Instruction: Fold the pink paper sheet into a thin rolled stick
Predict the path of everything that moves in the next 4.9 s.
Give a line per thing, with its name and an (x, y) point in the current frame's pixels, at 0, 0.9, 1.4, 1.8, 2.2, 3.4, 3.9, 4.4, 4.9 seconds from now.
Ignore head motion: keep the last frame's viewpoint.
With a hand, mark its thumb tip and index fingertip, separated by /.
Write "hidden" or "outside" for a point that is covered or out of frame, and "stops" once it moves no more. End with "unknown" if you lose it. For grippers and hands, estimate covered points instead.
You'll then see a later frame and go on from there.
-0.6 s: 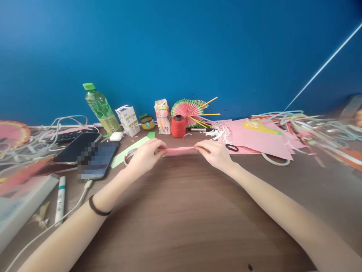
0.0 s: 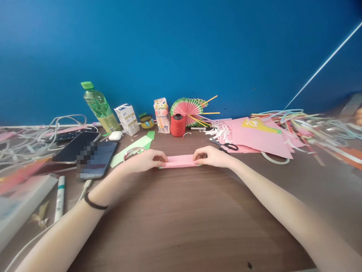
pink paper sheet with green edges: (180, 161) (179, 162) (179, 162) (179, 162) (180, 162) (181, 163) (180, 167) stops
left hand: (165, 165)/(167, 165) (163, 167)/(163, 169) (164, 167)/(163, 168) (163, 168)/(163, 168) (161, 167)/(170, 166) (167, 155)/(170, 156) (164, 161)/(164, 164) (164, 162)/(165, 165) (162, 161)/(164, 164)
right hand: (195, 163)/(194, 163) (195, 165)/(195, 165) (195, 166)/(196, 165) (195, 166)/(195, 165) (196, 165)/(191, 165) (193, 154)/(188, 154) (193, 159)/(190, 161) (198, 159)/(192, 162) (198, 158)/(192, 161)

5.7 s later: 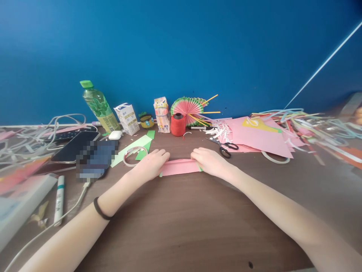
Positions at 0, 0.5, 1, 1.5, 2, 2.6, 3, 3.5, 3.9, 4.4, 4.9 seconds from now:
pink paper sheet with green edges: (180, 167) (181, 167) (182, 167) (181, 168) (182, 168) (179, 169) (179, 166) (179, 157) stops
left hand: (159, 162)/(164, 165) (161, 165)/(166, 167) (162, 173)/(169, 168) (165, 176)/(173, 165) (166, 176)/(174, 165) (168, 164)/(171, 165) (171, 161)/(173, 156) (170, 159)/(165, 159) (169, 160)/(165, 160) (165, 157)/(166, 161) (165, 157)/(165, 160)
right hand: (199, 159)/(195, 162) (201, 164)/(194, 165) (199, 170)/(193, 165) (198, 173)/(187, 162) (197, 175)/(190, 163) (185, 163)/(182, 161) (187, 160)/(182, 159) (190, 156)/(186, 156) (190, 157)/(187, 159) (191, 156)/(190, 157) (192, 155)/(192, 157)

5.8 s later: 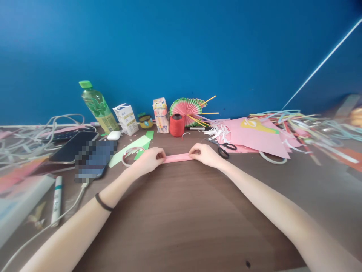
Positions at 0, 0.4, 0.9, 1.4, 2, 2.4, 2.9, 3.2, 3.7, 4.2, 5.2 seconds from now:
left hand: (163, 159)/(164, 161) (163, 159)/(164, 161) (163, 159)/(167, 159) (163, 160)/(179, 160) (169, 159)/(171, 157) (166, 154)/(168, 158) (164, 158)/(166, 159) (162, 158)/(165, 160) (161, 161)/(162, 163) stops
right hand: (191, 156)/(190, 157) (191, 156)/(190, 157) (191, 156)/(189, 153) (191, 157)/(178, 158) (188, 160)/(182, 156) (190, 153)/(187, 156) (189, 156)/(187, 156) (191, 158)/(189, 157) (194, 157)/(192, 159) stops

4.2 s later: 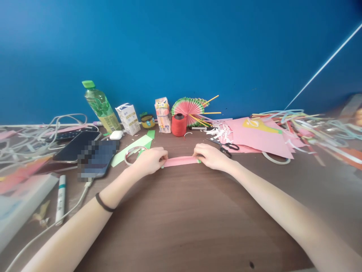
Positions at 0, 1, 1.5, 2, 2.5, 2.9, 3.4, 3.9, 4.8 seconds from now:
left hand: (163, 161)/(164, 164) (162, 162)/(165, 164) (163, 166)/(167, 168) (164, 173)/(167, 170) (171, 162)/(172, 160) (170, 158)/(172, 155) (173, 159)/(169, 161) (176, 164)/(178, 163) (169, 157)/(170, 161)
right hand: (199, 156)/(197, 160) (199, 157)/(196, 161) (203, 164)/(197, 166) (199, 168)/(196, 169) (190, 159)/(186, 159) (191, 155)/(187, 153) (192, 157)/(192, 158) (191, 162)/(185, 161) (193, 156)/(192, 158)

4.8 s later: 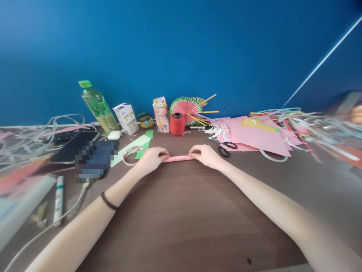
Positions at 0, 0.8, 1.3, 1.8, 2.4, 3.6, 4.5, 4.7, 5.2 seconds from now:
left hand: (167, 156)/(168, 160) (168, 156)/(168, 159) (166, 160)/(182, 158) (166, 161)/(174, 157) (168, 166)/(174, 157) (167, 167)/(172, 158) (169, 161)/(170, 160) (167, 159)/(171, 162) (166, 156)/(169, 159)
right hand: (191, 156)/(190, 157) (191, 156)/(190, 157) (191, 158)/(179, 157) (192, 161)/(187, 158) (192, 162)/(188, 161) (190, 164)/(185, 163) (189, 159)/(186, 160) (190, 156)/(187, 153) (192, 153)/(190, 153)

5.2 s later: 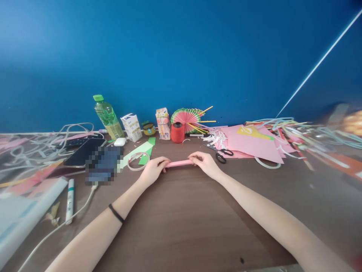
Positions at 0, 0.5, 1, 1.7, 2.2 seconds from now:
left hand: (168, 161)/(170, 164) (168, 162)/(170, 163) (140, 153)/(135, 146) (139, 152)/(135, 143) (140, 153)/(135, 146)

